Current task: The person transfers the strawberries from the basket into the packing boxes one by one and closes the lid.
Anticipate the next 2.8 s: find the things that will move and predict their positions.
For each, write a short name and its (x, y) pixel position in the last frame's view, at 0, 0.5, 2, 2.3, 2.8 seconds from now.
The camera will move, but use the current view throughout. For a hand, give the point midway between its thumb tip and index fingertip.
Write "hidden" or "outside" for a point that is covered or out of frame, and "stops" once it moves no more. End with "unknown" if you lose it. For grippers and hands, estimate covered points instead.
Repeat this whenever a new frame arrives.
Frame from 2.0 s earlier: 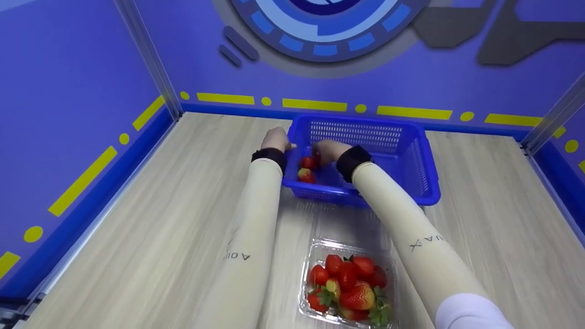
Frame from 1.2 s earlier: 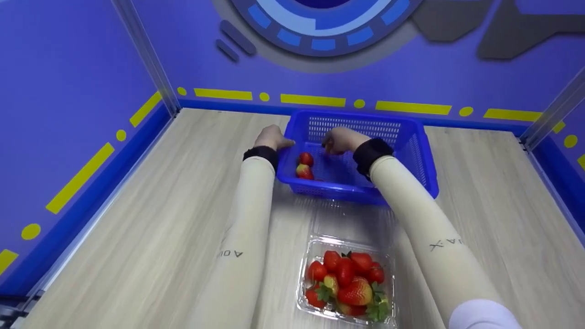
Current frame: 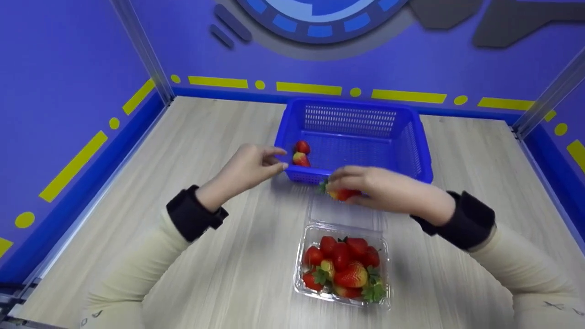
large red strawberry: hidden (332, 237) (323, 246) stops

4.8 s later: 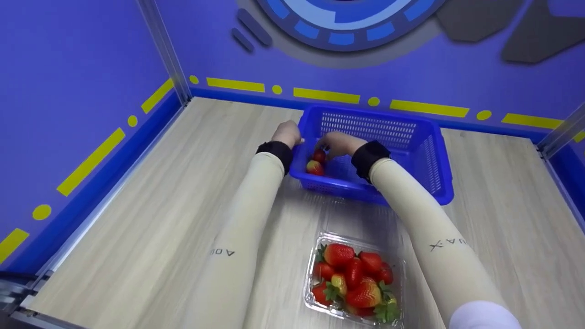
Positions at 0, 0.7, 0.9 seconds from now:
round red strawberry: (319, 157) (323, 153) (331, 144)

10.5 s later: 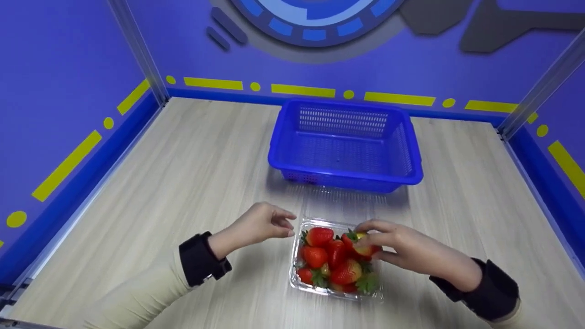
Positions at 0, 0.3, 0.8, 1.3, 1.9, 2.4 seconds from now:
red and yellow strawberry: (366, 245) (366, 255) (358, 259) stops
left hand: (297, 229) (295, 242) (301, 253) (300, 253) (301, 251) (291, 152)
right hand: (366, 256) (366, 266) (361, 269) (358, 269) (363, 263) (368, 166)

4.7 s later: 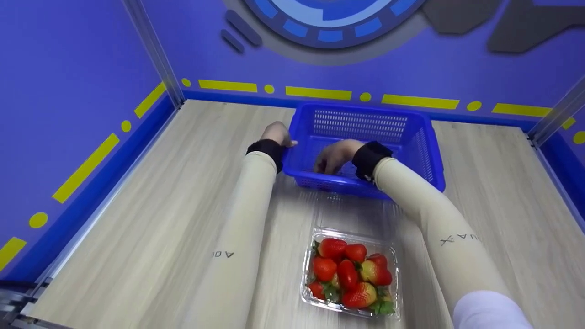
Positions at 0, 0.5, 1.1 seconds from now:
left hand: (295, 146) (297, 147) (292, 128)
right hand: (327, 183) (331, 181) (343, 151)

